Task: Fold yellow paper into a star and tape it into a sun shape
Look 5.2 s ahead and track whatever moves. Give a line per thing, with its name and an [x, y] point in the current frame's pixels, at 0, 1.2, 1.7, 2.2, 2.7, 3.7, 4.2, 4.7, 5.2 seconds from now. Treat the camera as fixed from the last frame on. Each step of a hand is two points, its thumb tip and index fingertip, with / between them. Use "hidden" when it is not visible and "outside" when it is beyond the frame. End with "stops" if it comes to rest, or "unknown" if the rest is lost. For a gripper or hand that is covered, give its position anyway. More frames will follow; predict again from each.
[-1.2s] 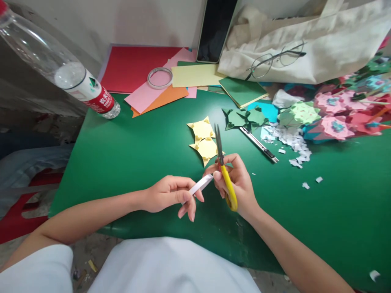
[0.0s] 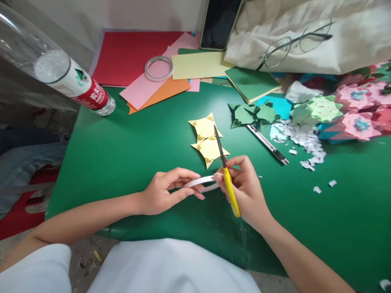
white double-sided tape roll: [202, 184] [206, 184] [190, 171] [189, 160] [186, 163] [165, 135] [160, 133] stops
scissors with red and yellow handles: [225, 169] [232, 165] [231, 173] [223, 173] [216, 179] [251, 146] [245, 143] stops
folded yellow paper star: [209, 150] [209, 150] [209, 150] [209, 150] [209, 150] [209, 150] [209, 150] [208, 149] [208, 166]
left hand: [191, 193]/[198, 181] [191, 196]/[194, 181] [185, 187]/[183, 178] [183, 186]/[191, 181] [180, 186]/[186, 190] [170, 155]/[177, 157] [169, 150]/[177, 149] [182, 169]/[189, 167] [187, 177]/[183, 153]
right hand: [209, 174]/[228, 169] [218, 166]/[231, 167] [213, 181]/[239, 167] [210, 179]/[228, 166] [215, 179]/[225, 177] [252, 149]/[265, 145] [242, 152]/[252, 147] [216, 162]/[208, 148] [216, 167]/[217, 175]

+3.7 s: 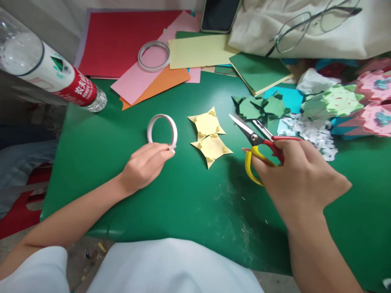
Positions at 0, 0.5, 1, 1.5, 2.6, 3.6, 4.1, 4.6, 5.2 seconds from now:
scissors with red and yellow handles: [258, 144] [251, 140] stops
folded yellow paper star: [212, 147] [212, 147] [209, 147] [210, 167] [196, 194] [200, 179] [200, 175] stops
left hand: [168, 156]/[176, 157] [166, 149]/[175, 148] [181, 170]/[188, 169] [186, 180]/[182, 154] [189, 191]/[205, 174] [189, 186]/[192, 156] [191, 187]/[197, 175] stops
right hand: [258, 147]/[273, 142] [246, 150]/[258, 145] [218, 161]/[209, 146] [218, 168]/[220, 177] [208, 172]/[210, 177] [208, 169]/[223, 156] [217, 168]/[224, 163] [193, 176]/[192, 179] [194, 174]/[194, 177]

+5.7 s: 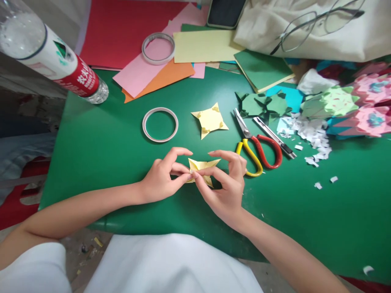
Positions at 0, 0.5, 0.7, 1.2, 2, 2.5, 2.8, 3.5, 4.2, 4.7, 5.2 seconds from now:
white double-sided tape roll: [160, 125] [160, 125] [160, 125] [160, 125] [180, 134] [179, 137] [178, 142] [179, 142] [188, 150] [186, 149] [187, 147]
scissors with red and yellow handles: [251, 141] [251, 141] [251, 141] [251, 141] [250, 139] [253, 142] [240, 157] [226, 169] [217, 173] [219, 173] [221, 172]
left hand: [193, 175]/[192, 157] [193, 174]/[191, 149] [192, 170]/[187, 153] [187, 165]/[185, 153] [172, 153]/[173, 151] [180, 159]/[173, 135] [181, 165]/[180, 135] [179, 167]/[184, 146] [180, 175]/[188, 182] [181, 173]/[184, 178] [182, 171]/[182, 179]
right hand: [196, 170]/[198, 175] [206, 169]/[213, 154] [204, 171]/[209, 159] [207, 168]/[210, 157] [249, 154]/[256, 139] [248, 150]/[259, 144] [224, 163]/[247, 154] [209, 173]/[233, 161] [208, 173]/[226, 170] [213, 169]/[233, 175] [217, 170]/[232, 176]

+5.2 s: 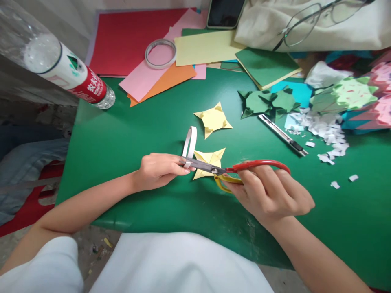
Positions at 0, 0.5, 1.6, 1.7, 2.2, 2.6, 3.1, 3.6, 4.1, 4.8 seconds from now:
white double-sided tape roll: [189, 146] [191, 145] [176, 128] stops
scissors with red and yellow handles: [225, 171] [224, 170] [257, 141] [260, 142] [251, 142] stops
folded yellow paper star: [209, 162] [209, 162] [209, 162] [209, 162] [209, 162] [209, 162] [210, 165] [205, 165] [204, 171] [209, 181]
left hand: [185, 170]/[186, 178] [185, 169]/[185, 175] [179, 147]/[182, 148] [180, 150]/[185, 151] [187, 199]/[208, 181] [192, 200]/[213, 178] [188, 181]/[202, 155] [188, 166]/[198, 152] [192, 173]/[194, 168] [198, 187]/[206, 175]
right hand: [222, 169]/[238, 175] [241, 164]/[245, 180] [252, 150]/[267, 150] [251, 152]/[266, 151] [246, 154]/[259, 150] [216, 179]/[214, 178] [217, 176]/[217, 181] [215, 170]/[223, 151] [219, 169]/[234, 150] [222, 168]/[229, 156]

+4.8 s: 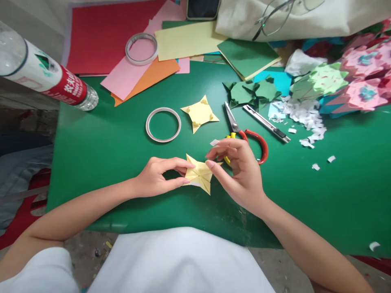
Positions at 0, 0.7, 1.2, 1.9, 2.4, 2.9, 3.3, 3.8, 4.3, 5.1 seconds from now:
white double-sided tape roll: [163, 125] [163, 125] [163, 125] [163, 125] [163, 125] [163, 125] [163, 125] [163, 125] [163, 125] [167, 132]
folded yellow paper star: [200, 174] [202, 166] [200, 166] [198, 171] [198, 174] [193, 176] [194, 174] [195, 162] [193, 162] [196, 165]
left hand: [189, 181]/[196, 168] [192, 178]/[195, 165] [191, 175]/[195, 166] [189, 175]/[178, 168] [188, 173]/[184, 163] [187, 173]/[183, 164] [187, 174]/[183, 164] [186, 166]/[180, 149] [166, 148]/[165, 140] [170, 155]/[163, 135]
right hand: [210, 160]/[215, 148] [195, 167]/[193, 171] [193, 168]/[192, 170] [197, 172]/[202, 168] [198, 170]/[198, 165] [194, 174]/[192, 168] [194, 173]/[198, 162] [199, 163]/[204, 156] [203, 162]/[209, 149] [246, 151]/[248, 135]

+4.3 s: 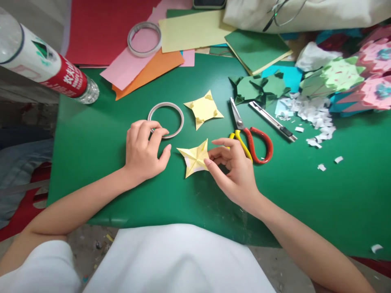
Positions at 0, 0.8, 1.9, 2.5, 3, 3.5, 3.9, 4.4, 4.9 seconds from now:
white double-sided tape roll: [166, 120] [170, 127] [176, 134] [182, 141] [179, 139] [181, 140] [163, 121] [163, 127] [163, 126]
scissors with red and yellow handles: [244, 130] [245, 133] [229, 155] [215, 161] [214, 161] [215, 162] [249, 130] [247, 128] [246, 129]
left hand: [168, 144]/[167, 136] [172, 152]/[166, 130] [176, 159]/[177, 151] [176, 164]/[180, 170] [174, 162]/[177, 169] [174, 161]/[176, 169] [170, 142]/[173, 146] [172, 146]/[176, 146] [180, 175]/[195, 176]
right hand: [206, 159]/[213, 146] [251, 149]/[254, 133] [207, 169]/[232, 148] [207, 161]/[231, 162] [211, 157]/[234, 169] [220, 157]/[236, 169] [246, 130]/[265, 132] [239, 137]/[258, 134] [215, 158]/[216, 150]

